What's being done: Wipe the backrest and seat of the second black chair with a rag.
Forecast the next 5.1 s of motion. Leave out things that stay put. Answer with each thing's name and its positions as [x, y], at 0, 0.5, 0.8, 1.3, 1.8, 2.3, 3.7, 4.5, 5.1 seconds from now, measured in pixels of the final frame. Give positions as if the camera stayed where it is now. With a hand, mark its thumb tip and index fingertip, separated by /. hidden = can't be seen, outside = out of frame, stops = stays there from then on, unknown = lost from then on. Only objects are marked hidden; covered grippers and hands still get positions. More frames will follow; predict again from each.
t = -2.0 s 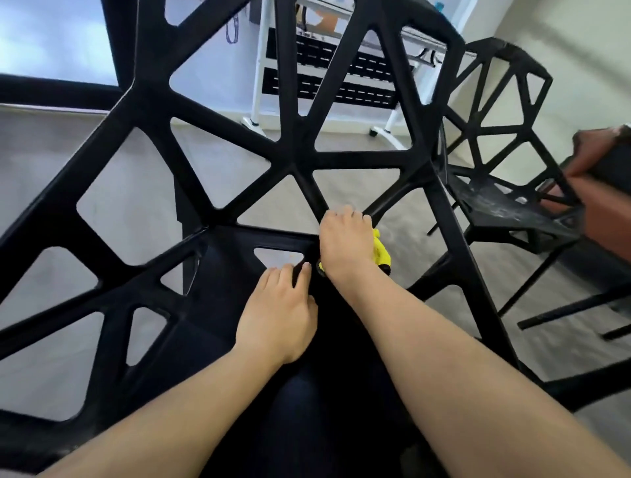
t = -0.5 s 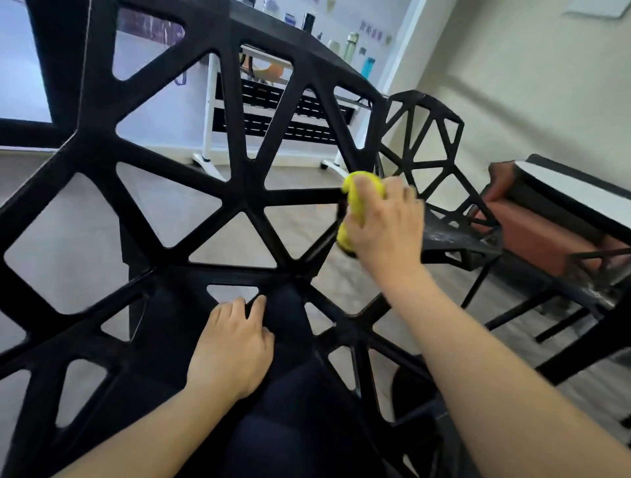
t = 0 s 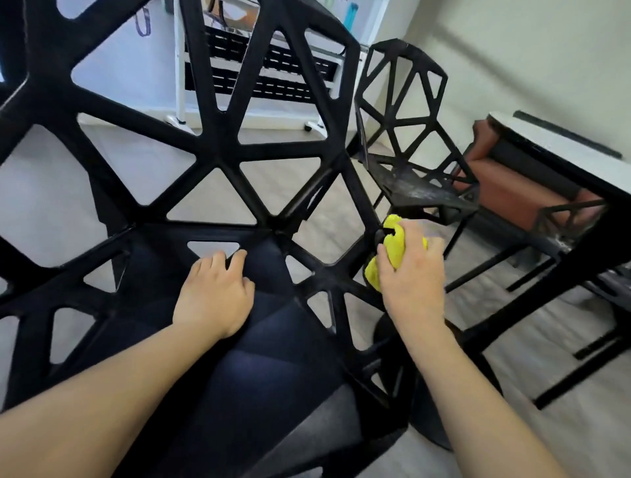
yellow rag: [391, 252] [384, 238] [275, 234] [265, 256] [301, 272] [269, 237] [285, 236] [316, 275] [327, 323]
left hand: [243, 281]/[234, 259] [242, 280]/[235, 258] [243, 279]/[235, 261] [242, 274]/[234, 260] [238, 277]/[230, 273] [239, 275]/[232, 271] [240, 272]/[235, 268] [234, 276]/[230, 265] [235, 276]/[229, 266]
right hand: [382, 245]/[398, 222] [379, 242]/[386, 214] [278, 241]/[266, 218] [253, 258]/[261, 237] [307, 293]/[298, 256] [268, 238]/[271, 223] [282, 239]/[279, 228] [325, 292]/[321, 277] [324, 335]/[319, 311]

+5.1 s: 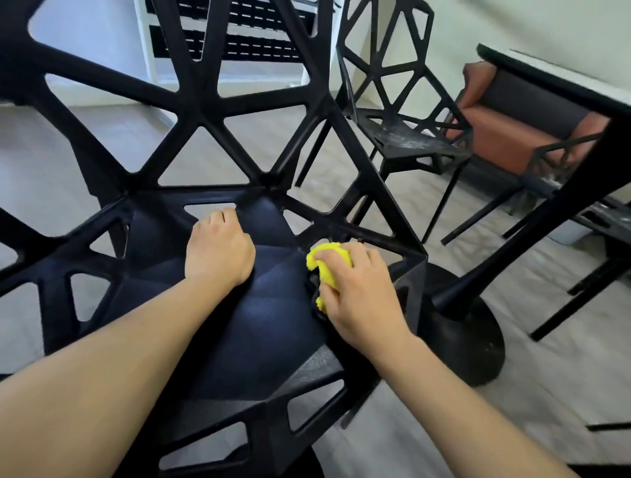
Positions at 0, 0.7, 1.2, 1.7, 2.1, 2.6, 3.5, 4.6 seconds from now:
yellow rag: [328, 269] [287, 362] [431, 222] [364, 168] [321, 225] [264, 188] [325, 202] [385, 279]
left hand: [234, 236]/[226, 228] [228, 240]/[221, 231] [229, 242]/[224, 233] [236, 236]/[227, 234] [238, 238]/[231, 235] [246, 228]/[236, 231] [235, 238]/[232, 221] [243, 245]/[248, 230]
right hand: [327, 280]/[320, 259] [280, 394]/[258, 349] [437, 216]/[453, 185] [366, 186]/[365, 145] [335, 245]/[316, 214] [276, 196]/[268, 176] [334, 222]/[326, 199] [376, 305]/[373, 274]

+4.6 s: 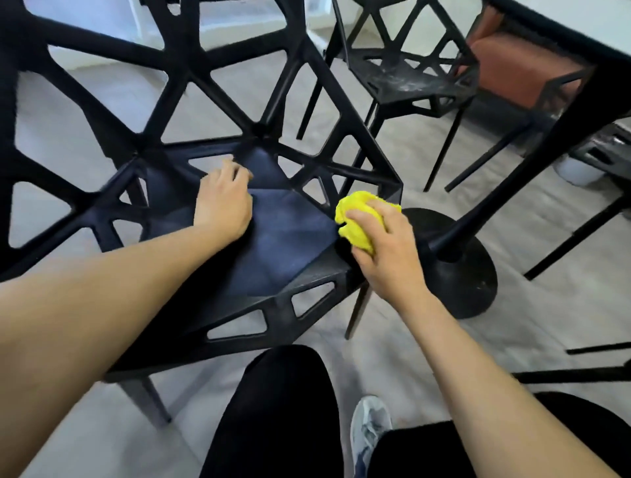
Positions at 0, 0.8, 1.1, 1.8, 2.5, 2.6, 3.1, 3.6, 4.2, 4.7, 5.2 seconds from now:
yellow rag: [360, 219] [305, 255] [287, 271] [26, 252] [133, 151] [132, 153] [73, 235] outside [149, 244] [247, 152] [192, 154]
left hand: [238, 195]/[242, 182] [175, 266]/[194, 246] [18, 237]/[7, 189] outside/[29, 230] outside/[13, 220] outside/[15, 219] outside/[9, 221] outside/[19, 236] [115, 224]/[104, 193] [197, 212]/[188, 188] [201, 210]/[190, 184]
right hand: [352, 241]/[350, 215] [300, 276]/[301, 249] [285, 288]/[282, 257] [11, 276]/[7, 232] [126, 161]/[135, 128] [129, 167]/[135, 141] [73, 252]/[65, 222] outside [149, 267]/[130, 234] [242, 163]/[247, 149] [198, 164]/[190, 142]

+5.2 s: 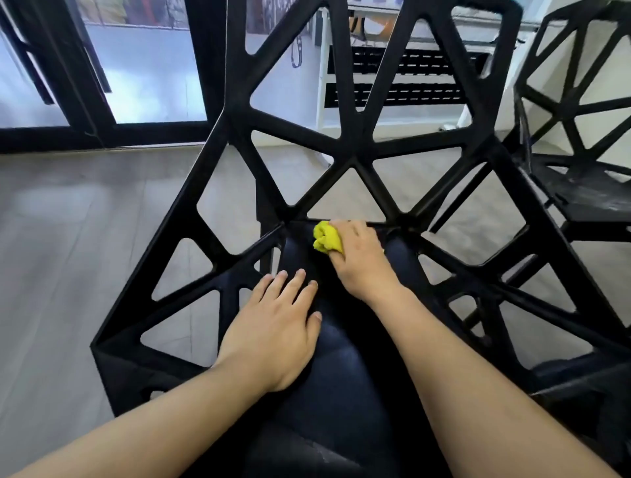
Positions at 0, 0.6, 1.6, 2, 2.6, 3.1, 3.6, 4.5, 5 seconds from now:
yellow rag: [327, 238] [383, 224] [320, 351] [375, 351] [310, 288] [288, 298] [298, 391] hidden hidden
left hand: [319, 309]/[317, 271] [318, 305]/[316, 271] [239, 421]/[248, 370] [171, 424]/[209, 373] [201, 439]/[231, 375] [184, 456]/[229, 374] [139, 466]/[187, 413] unknown
right hand: [330, 249]/[330, 225] [386, 238]/[388, 216] [323, 389]/[308, 347] [357, 387]/[368, 343] [310, 314]/[300, 277] [281, 327]/[280, 289] [287, 450]/[282, 379] unknown

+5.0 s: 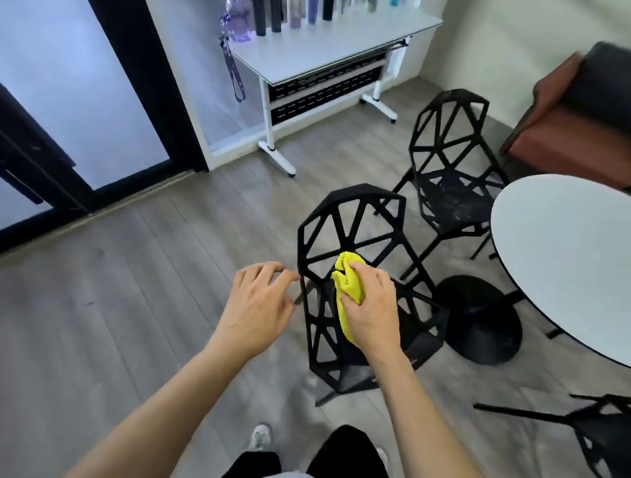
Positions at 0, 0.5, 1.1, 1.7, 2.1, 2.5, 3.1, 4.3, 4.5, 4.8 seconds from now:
yellow rag: [349, 286] [330, 218] [347, 192] [331, 203] [325, 217] [308, 243] [323, 332] [403, 375] [409, 322] [417, 237]
black lattice chair: [363, 281] [363, 281] [363, 281] [355, 281] [357, 288] [352, 296] [358, 319] [391, 355] stops
left hand: [286, 297]/[293, 280] [282, 203]/[293, 193] [326, 159]/[335, 164] [348, 190]/[367, 198] [362, 195]/[379, 200] [338, 205]/[357, 207] [296, 258]/[299, 253] [339, 303]/[347, 302] [350, 264]/[358, 264] [364, 199]/[371, 199]
right hand: [342, 290]/[352, 263] [323, 220]/[337, 201] [344, 190]/[359, 183] [323, 198]/[337, 206] [294, 217]/[318, 214] [273, 242]/[299, 240] [288, 353]/[314, 337] [384, 384]/[410, 372] [390, 331]/[416, 317] [402, 248]/[425, 231]

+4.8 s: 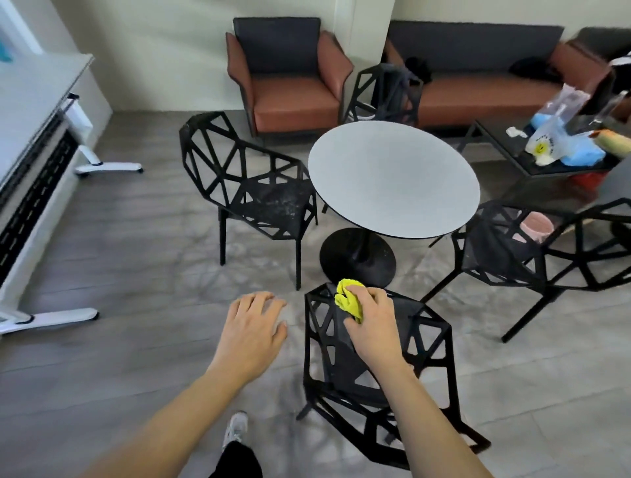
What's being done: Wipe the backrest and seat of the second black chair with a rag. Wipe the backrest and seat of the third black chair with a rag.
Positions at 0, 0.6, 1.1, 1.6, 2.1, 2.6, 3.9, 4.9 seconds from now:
yellow rag: [349, 298] [272, 190] [265, 137] [251, 127] [253, 145] [266, 158] [284, 180] [263, 95]
dusty black lattice chair: [248, 185] [248, 185] [248, 185] [248, 185] [244, 183] [242, 187] [250, 170] [244, 147]
left hand: [282, 323]/[280, 310] [211, 204]/[214, 199] [218, 162]/[217, 157] [208, 162]/[204, 157] [212, 175]/[189, 163] [213, 183]/[189, 166] [219, 128]/[208, 116] [227, 98]/[229, 104]
right hand: [349, 319]/[349, 288] [273, 206]/[272, 183] [267, 148]/[264, 131] [253, 134]/[249, 123] [257, 148]/[252, 143] [268, 160]/[266, 157] [281, 181]/[288, 180] [256, 99]/[263, 92]

